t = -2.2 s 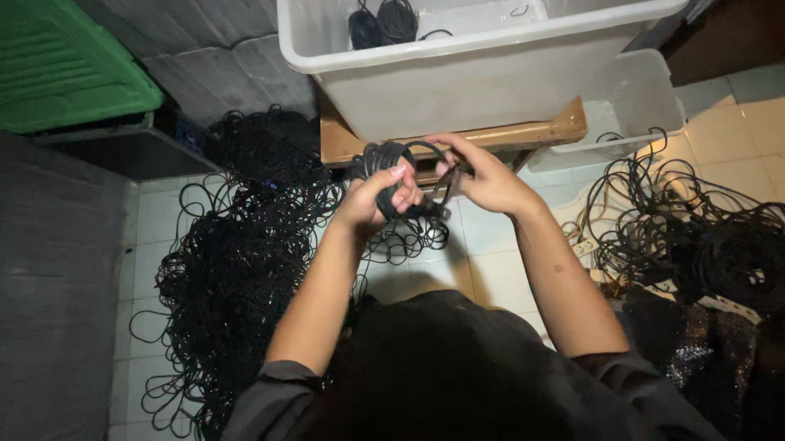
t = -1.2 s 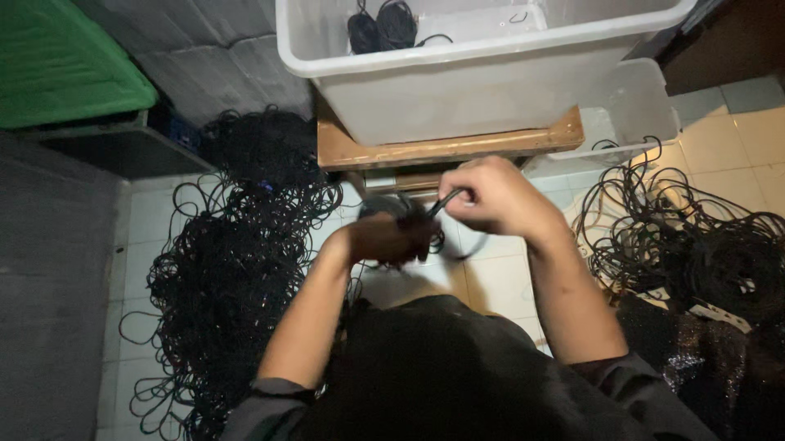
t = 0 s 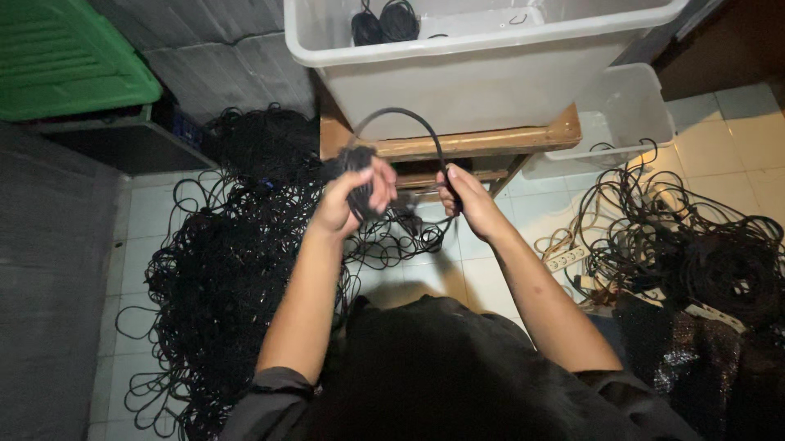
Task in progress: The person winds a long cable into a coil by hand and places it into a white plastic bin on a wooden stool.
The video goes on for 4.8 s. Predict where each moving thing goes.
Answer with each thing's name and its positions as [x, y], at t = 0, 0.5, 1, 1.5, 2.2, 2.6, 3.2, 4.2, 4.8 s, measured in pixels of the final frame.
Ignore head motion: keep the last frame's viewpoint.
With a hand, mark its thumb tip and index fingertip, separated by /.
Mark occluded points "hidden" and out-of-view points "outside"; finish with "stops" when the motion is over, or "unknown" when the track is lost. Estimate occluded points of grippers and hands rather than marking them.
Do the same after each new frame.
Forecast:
black cable coil: [356, 178] [335, 144] [361, 183] [372, 184] [366, 176] [372, 185] [362, 185] [362, 179] [398, 203]
left hand: [368, 171]/[389, 180] [294, 114]/[311, 79] [406, 176]/[392, 205] [411, 205]/[398, 207] [394, 192]/[396, 186] [407, 211]/[407, 205] [365, 160]/[383, 173] [403, 169]/[402, 194] [431, 238]/[438, 236]
right hand: [452, 169]/[438, 183] [408, 217]/[400, 214] [423, 194]/[427, 201] [447, 156]/[434, 163] [426, 191]/[409, 184] [428, 191]/[424, 193] [426, 200]/[427, 202] [430, 192]/[424, 196] [437, 177]/[433, 156]

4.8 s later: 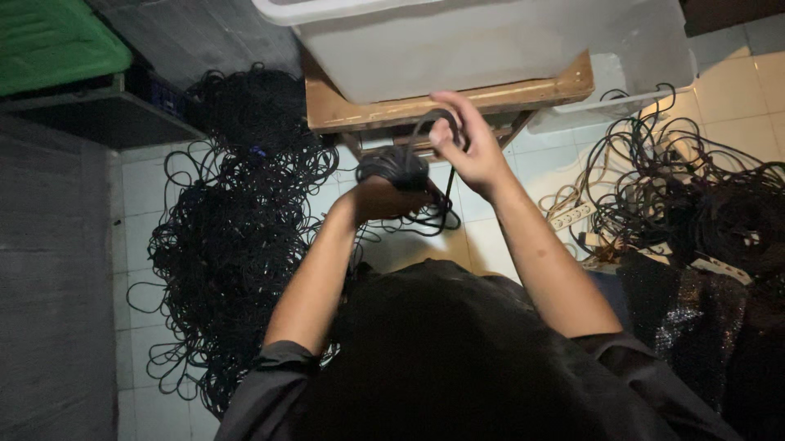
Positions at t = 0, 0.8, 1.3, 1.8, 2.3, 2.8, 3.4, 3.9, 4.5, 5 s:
black cable coil: [394, 169] [390, 167] [387, 163] [362, 166] [368, 164] [388, 169] [397, 171] [400, 163] [393, 166] [393, 162]
left hand: [431, 204]/[439, 202] [428, 187]/[415, 190] [415, 181]/[405, 191] [390, 188]/[385, 197] [392, 181]/[389, 190] [421, 187]/[416, 197] [421, 198]/[427, 190] [432, 194]/[434, 193] [425, 187]/[422, 192] [428, 187]/[421, 190]
right hand: [435, 138]/[430, 115] [452, 138]/[454, 151] [432, 166]/[427, 176] [422, 176]/[418, 182] [420, 171]/[409, 183] [533, 74]/[505, 92] [441, 162]/[437, 162] [448, 150]/[442, 161] [467, 129]/[457, 148] [451, 143]/[452, 156]

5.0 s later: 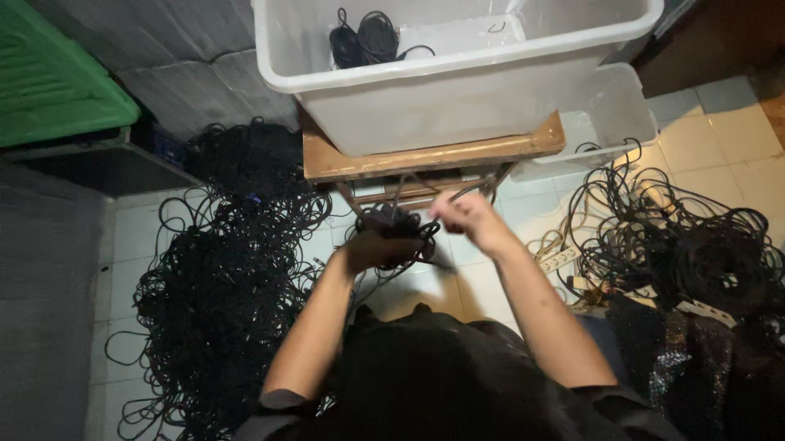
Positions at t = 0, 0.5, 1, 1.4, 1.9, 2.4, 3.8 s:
black cable coil: [389, 224] [392, 233] [394, 230] [399, 216] [394, 223] [391, 220] [426, 256]
left hand: [421, 247]/[415, 249] [427, 260]/[412, 264] [430, 253]/[419, 260] [428, 243]/[435, 250] [427, 254]/[432, 258] [427, 253]/[426, 248] [444, 298]/[443, 288]
right hand: [441, 207]/[443, 218] [468, 190]/[466, 206] [495, 176]/[487, 173] [455, 194]/[451, 205] [510, 181]/[497, 190] [519, 165]/[501, 174] [530, 257]/[517, 254]

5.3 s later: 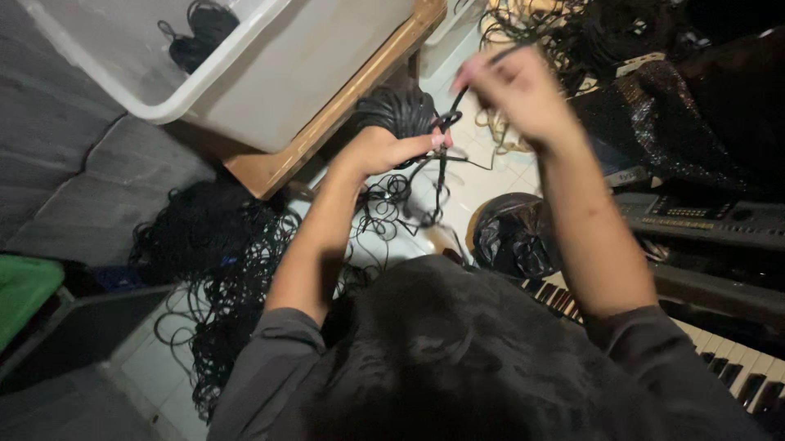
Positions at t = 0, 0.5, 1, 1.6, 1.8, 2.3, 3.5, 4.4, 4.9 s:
black cable coil: [395, 115] [386, 123] [378, 118] [381, 121] [376, 121] [382, 127] [379, 126] [384, 126] [371, 130]
left hand: [439, 140]/[445, 142] [433, 146]/[430, 145] [420, 130]/[429, 114] [424, 131]/[425, 132] [409, 124]/[415, 120] [423, 141]/[421, 133] [411, 123]/[425, 116] [418, 142]/[425, 134] [410, 143]/[422, 119]
right hand: [467, 68]/[461, 90] outside/[618, 1] [499, 2]/[485, 31] outside/[471, 32] outside/[472, 39] outside/[469, 15] [481, 44]/[467, 61] outside [464, 73]/[467, 108]

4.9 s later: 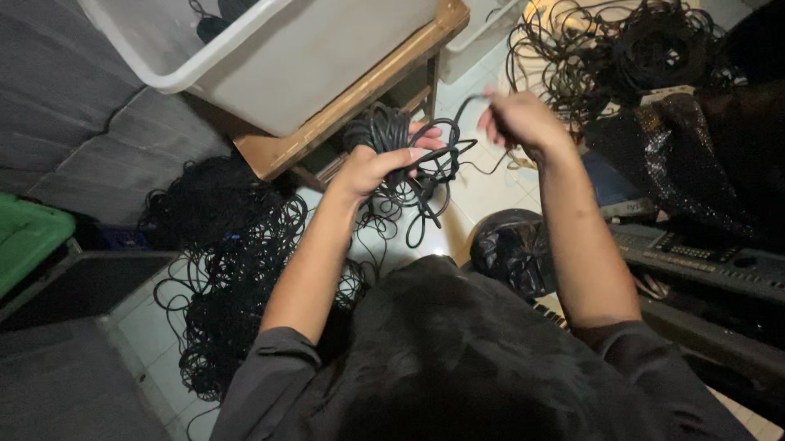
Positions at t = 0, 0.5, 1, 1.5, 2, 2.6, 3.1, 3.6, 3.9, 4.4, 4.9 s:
black cable coil: [380, 132] [377, 136] [385, 142] [382, 149] [381, 158] [342, 156] [373, 147] [372, 153] [374, 154] [382, 167] [406, 190]
left hand: [416, 153]/[433, 129] [418, 154]/[424, 139] [429, 159]/[439, 144] [421, 162]/[426, 152] [423, 174]/[427, 160] [389, 171]/[390, 160] [414, 168]/[420, 156] [416, 172]/[420, 161] [426, 164]/[428, 155] [433, 179]/[431, 178] [457, 211]/[453, 202]
right hand: [483, 88]/[482, 124] [453, 162]/[463, 167] [494, 80]/[509, 95] [568, 58]/[562, 67] [469, 140]/[461, 143] [624, 75]/[617, 80] [488, 147]/[458, 117] [464, 160]/[461, 168] [514, 108]/[516, 109] [498, 162]/[489, 164] [521, 92]/[523, 106]

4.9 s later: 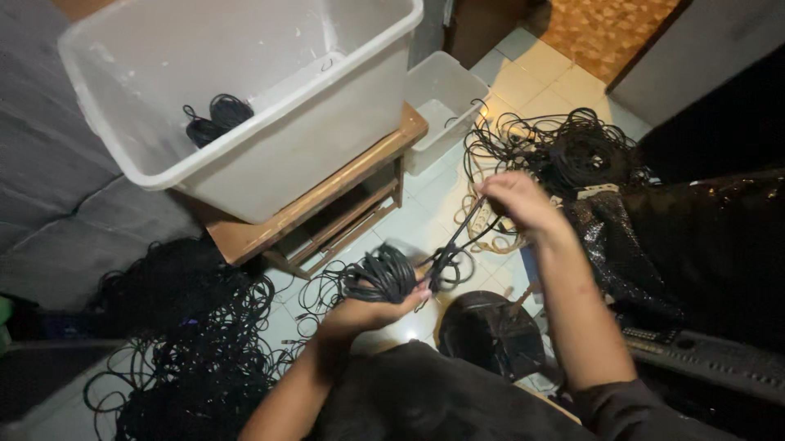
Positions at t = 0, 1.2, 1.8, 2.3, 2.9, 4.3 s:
black cable coil: [381, 276] [361, 247] [367, 251] [355, 244] stops
left hand: [430, 296]/[425, 287] [405, 248]/[408, 239] [411, 270]/[415, 243] [397, 257]/[394, 252] [391, 243]/[389, 243] [390, 250]/[393, 233]
right hand: [477, 190]/[480, 201] [413, 219]/[415, 223] [433, 205]/[430, 224] [424, 214]/[420, 217] [421, 271]/[412, 270] [416, 245]/[415, 235]

